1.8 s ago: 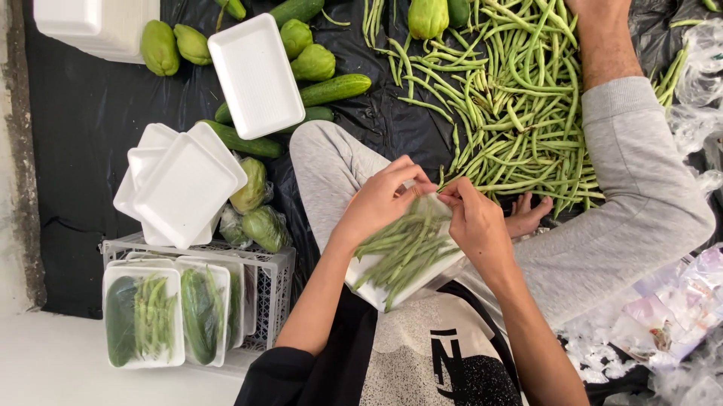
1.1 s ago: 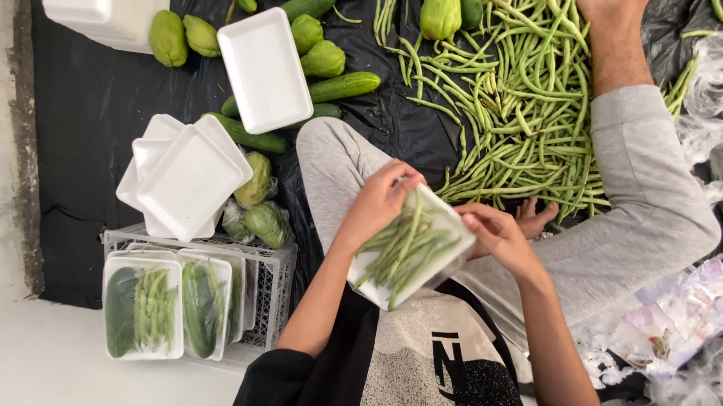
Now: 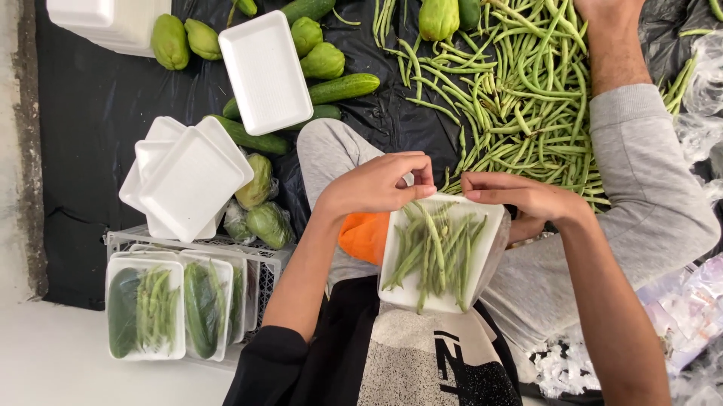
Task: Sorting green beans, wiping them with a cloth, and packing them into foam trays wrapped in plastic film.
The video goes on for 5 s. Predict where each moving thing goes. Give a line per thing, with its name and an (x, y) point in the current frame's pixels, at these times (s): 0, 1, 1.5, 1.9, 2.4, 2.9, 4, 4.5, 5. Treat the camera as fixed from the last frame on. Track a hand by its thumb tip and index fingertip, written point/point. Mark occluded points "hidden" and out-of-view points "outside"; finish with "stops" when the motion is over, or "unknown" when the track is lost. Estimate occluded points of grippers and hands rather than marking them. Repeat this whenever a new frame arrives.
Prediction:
plastic-wrapped foam tray of green beans: (439, 253) (454, 268) (443, 252) (433, 244) (442, 228) (462, 224) (469, 222) (479, 217) (481, 212)
left hand: (426, 188)/(421, 190) (439, 202)/(428, 208) (410, 201)/(420, 191) (387, 217)/(387, 201) (386, 200)/(396, 182) (395, 206)/(404, 228) (396, 195)/(401, 222) (417, 198)/(418, 193) (408, 188)/(423, 182)
right hand: (480, 199)/(465, 206) (464, 207)/(444, 205) (482, 193)/(462, 185) (475, 235)/(464, 219) (520, 225)/(500, 206) (498, 237)/(506, 210) (504, 241)/(511, 215) (506, 252)/(513, 219) (511, 234)/(532, 203)

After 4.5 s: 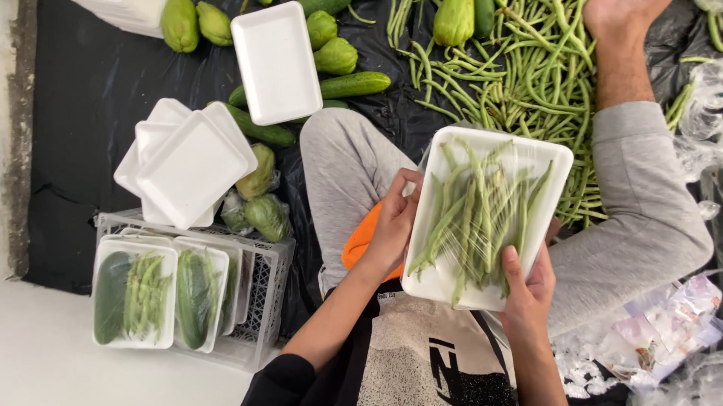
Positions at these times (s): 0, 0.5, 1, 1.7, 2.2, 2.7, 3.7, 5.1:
plastic-wrapped foam tray of green beans: (485, 218) (486, 214) (433, 179) (421, 173) (445, 196) (448, 210) (413, 178) (141, 338)
orange cloth: (363, 241) (363, 241) (363, 241) (516, 195) (449, 187) (468, 213) (422, 213) (422, 213)
left hand: (424, 196)/(426, 190) (416, 185)/(431, 180) (378, 179)/(374, 163) (368, 176)/(369, 156) (391, 195)/(395, 172) (400, 206)/(407, 178) (348, 185)/(354, 156) (64, 347)/(56, 316)
right hand: (509, 254)/(516, 222) (515, 236)/(536, 207) (514, 206)/(504, 179) (522, 191)/(539, 184) (414, 235)/(391, 198) (470, 195)/(461, 159) (452, 199)/(454, 162) (228, 353)/(213, 326)

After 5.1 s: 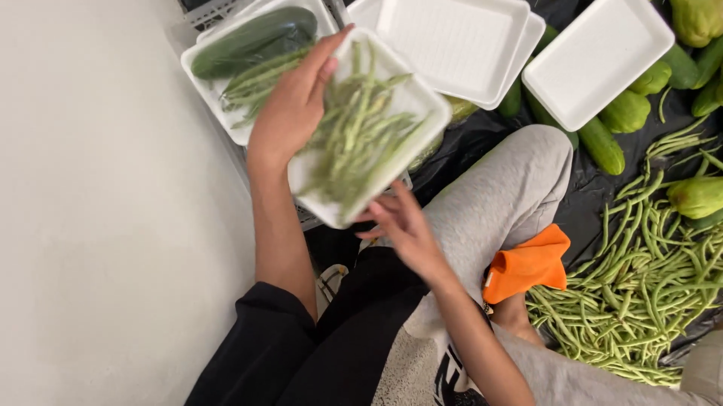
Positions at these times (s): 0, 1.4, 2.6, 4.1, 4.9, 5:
plastic-wrapped foam tray of green beans: (364, 126) (308, 126) stops
empty white foam tray: (598, 61) (598, 61) (617, 83) (617, 64) outside (698, 287)
left hand: (334, 61)/(348, 27) (334, 74)/(335, 51) (616, 190)/(630, 150) (621, 200)/(641, 166) (630, 184)/(626, 178) (647, 200)/(641, 189)
right hand: (375, 209)/(377, 173) (438, 196)/(425, 181) (626, 151)/(616, 159) (638, 140)/(650, 131) (716, 329)/outside (702, 360)/(717, 355)

